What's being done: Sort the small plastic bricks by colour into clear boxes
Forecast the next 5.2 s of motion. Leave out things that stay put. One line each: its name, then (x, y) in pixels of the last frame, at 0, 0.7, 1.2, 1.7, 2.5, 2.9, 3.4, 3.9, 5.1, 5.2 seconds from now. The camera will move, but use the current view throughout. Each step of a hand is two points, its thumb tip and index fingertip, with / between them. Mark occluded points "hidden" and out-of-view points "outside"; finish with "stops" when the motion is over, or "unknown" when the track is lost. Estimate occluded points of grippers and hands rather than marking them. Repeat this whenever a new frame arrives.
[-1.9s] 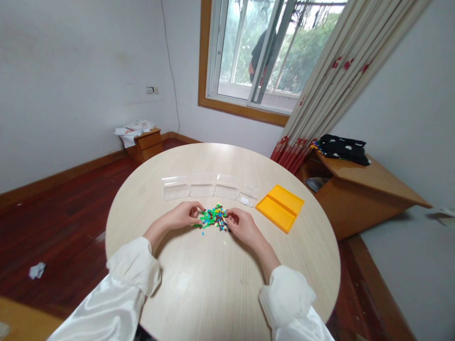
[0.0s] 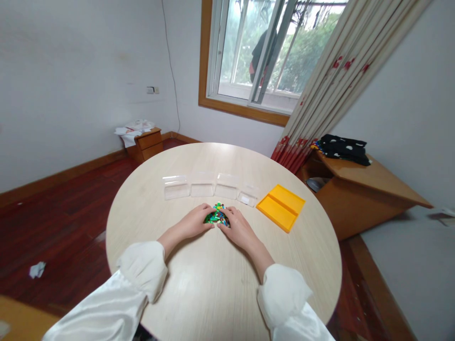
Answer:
left hand: (213, 225)/(219, 213) (213, 216)/(217, 209) (196, 249)/(185, 214) unknown
right hand: (220, 224)/(217, 211) (223, 216)/(219, 214) (234, 253)/(250, 223) (231, 258)/(249, 236) (240, 208)/(236, 212) (239, 208)/(233, 205) (233, 213)/(230, 215) (230, 213)/(228, 214) (229, 205)/(226, 205) (224, 206)/(222, 206)

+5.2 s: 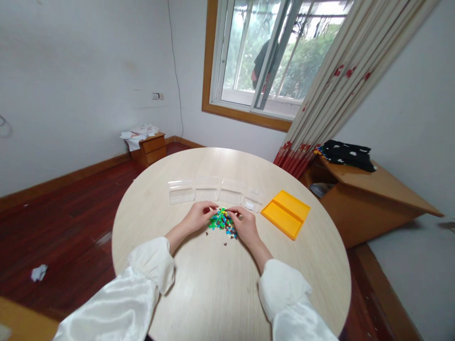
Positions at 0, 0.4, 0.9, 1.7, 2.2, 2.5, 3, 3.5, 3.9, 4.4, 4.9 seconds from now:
small dark brown brick: hidden hidden (198, 192) (210, 195) (214, 199) (216, 202) (204, 195) hidden hidden hidden hidden
left hand: (217, 212)/(219, 210) (213, 206)/(214, 207) (197, 195)/(197, 195) (207, 198)/(209, 198) (218, 211)/(220, 212) (211, 204)/(213, 205) (202, 199)/(205, 196) (202, 204)/(204, 207) (203, 204)/(204, 206) (212, 212)/(215, 213) (212, 213)/(215, 216)

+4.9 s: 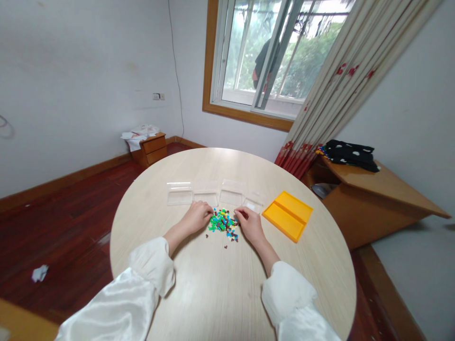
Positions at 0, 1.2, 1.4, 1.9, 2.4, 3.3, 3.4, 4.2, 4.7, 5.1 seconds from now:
small dark brown brick: (213, 212) (203, 203) stops
left hand: (212, 215)/(215, 217) (200, 201)/(203, 201) (199, 201)/(202, 201) (209, 208)/(212, 209) (208, 216)/(213, 219) (221, 217)/(224, 217) (220, 216)/(222, 217) (200, 199)/(203, 196) (215, 212)/(216, 210) (221, 218)/(222, 218)
right hand: (236, 211)/(234, 214) (237, 215)/(227, 211) (236, 217)/(226, 213) (236, 214)/(228, 212) (237, 212)/(232, 213) (225, 215)/(221, 218) (225, 215)/(221, 218) (224, 219)/(223, 220) (227, 213)/(227, 217) (223, 216)/(222, 218)

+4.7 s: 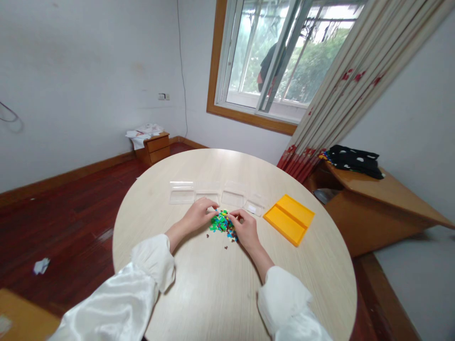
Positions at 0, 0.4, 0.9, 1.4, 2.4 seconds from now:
left hand: (217, 212)/(218, 210) (222, 219)/(223, 219) (205, 202)/(206, 204) (204, 203)/(206, 200) (205, 202)/(207, 200)
right hand: (229, 214)/(229, 217) (225, 217)/(223, 219) (237, 222)/(229, 223) (232, 221)/(226, 222) (232, 219)/(229, 220)

